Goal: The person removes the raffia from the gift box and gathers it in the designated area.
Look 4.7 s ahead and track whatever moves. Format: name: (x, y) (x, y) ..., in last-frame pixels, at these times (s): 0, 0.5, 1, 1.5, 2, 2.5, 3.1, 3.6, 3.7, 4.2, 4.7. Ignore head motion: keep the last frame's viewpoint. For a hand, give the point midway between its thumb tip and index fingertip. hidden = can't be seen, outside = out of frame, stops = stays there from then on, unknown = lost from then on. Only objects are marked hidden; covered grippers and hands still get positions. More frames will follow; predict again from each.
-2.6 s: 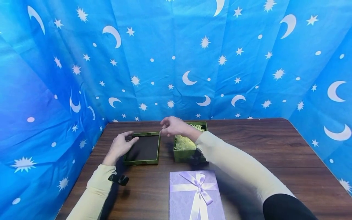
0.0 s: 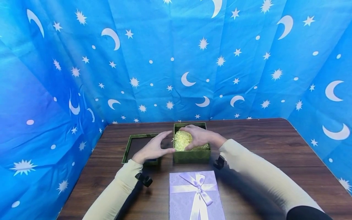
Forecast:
right hand: (184, 139) (183, 141) (183, 142) (182, 143) (183, 144) (187, 142) (186, 141) (188, 137) (188, 136) (191, 132) (195, 128)

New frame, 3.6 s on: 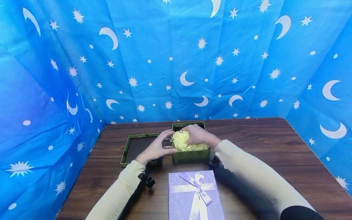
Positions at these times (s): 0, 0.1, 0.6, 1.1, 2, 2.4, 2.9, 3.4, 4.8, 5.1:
clump of pale yellow raffia: (185, 142) (186, 141) (188, 140) (190, 138) (195, 134) (198, 133) (202, 130) (209, 130) (228, 132) (231, 133)
right hand: (186, 137) (187, 136) (190, 132) (194, 128) (199, 122) (203, 120) (207, 119) (214, 118) (235, 122) (237, 123)

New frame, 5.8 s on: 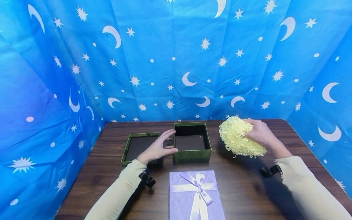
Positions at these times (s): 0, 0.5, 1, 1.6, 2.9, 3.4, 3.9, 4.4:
clump of pale yellow raffia: (240, 137) (242, 140) (246, 143) (250, 149) stops
right hand: (248, 127) (249, 131) (253, 133) (257, 138) (256, 141) stops

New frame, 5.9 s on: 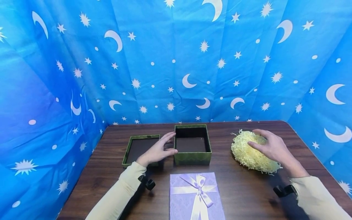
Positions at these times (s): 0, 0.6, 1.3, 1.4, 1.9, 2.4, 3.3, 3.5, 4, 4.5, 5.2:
left hand: (179, 141) (177, 144) (172, 156) (172, 158) (172, 164) (173, 171) (174, 182) stops
right hand: (252, 136) (246, 138) (237, 147) (236, 148) (232, 155) (228, 164) (220, 183) (218, 184) stops

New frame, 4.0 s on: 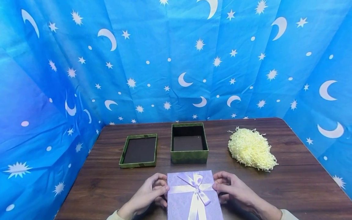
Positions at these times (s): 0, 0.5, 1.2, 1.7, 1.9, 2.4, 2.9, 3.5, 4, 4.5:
purple gift box lid with ribbon bow: (194, 197) (193, 196) (194, 197) (193, 197) (194, 197) (193, 196) (193, 195) (193, 194) (194, 191) (195, 185)
left hand: (171, 183) (171, 183) (172, 183) (172, 183) (172, 182) (171, 182) (171, 181) (171, 179) (170, 175) (169, 167)
right hand: (215, 183) (215, 183) (216, 184) (216, 184) (216, 184) (217, 184) (217, 183) (217, 181) (218, 177) (218, 169)

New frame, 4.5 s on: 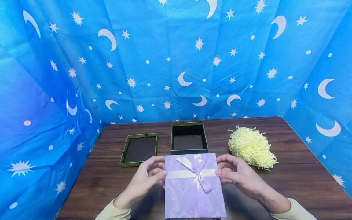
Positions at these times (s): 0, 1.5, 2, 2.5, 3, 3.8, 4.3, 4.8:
purple gift box lid with ribbon bow: (194, 183) (193, 160) (194, 160) (193, 157) stops
left hand: (169, 166) (167, 156) (166, 161) (165, 164) (165, 169) (166, 169) (166, 169) (169, 171)
right hand: (218, 168) (224, 156) (225, 162) (225, 166) (227, 168) (228, 150) (222, 150) (220, 154)

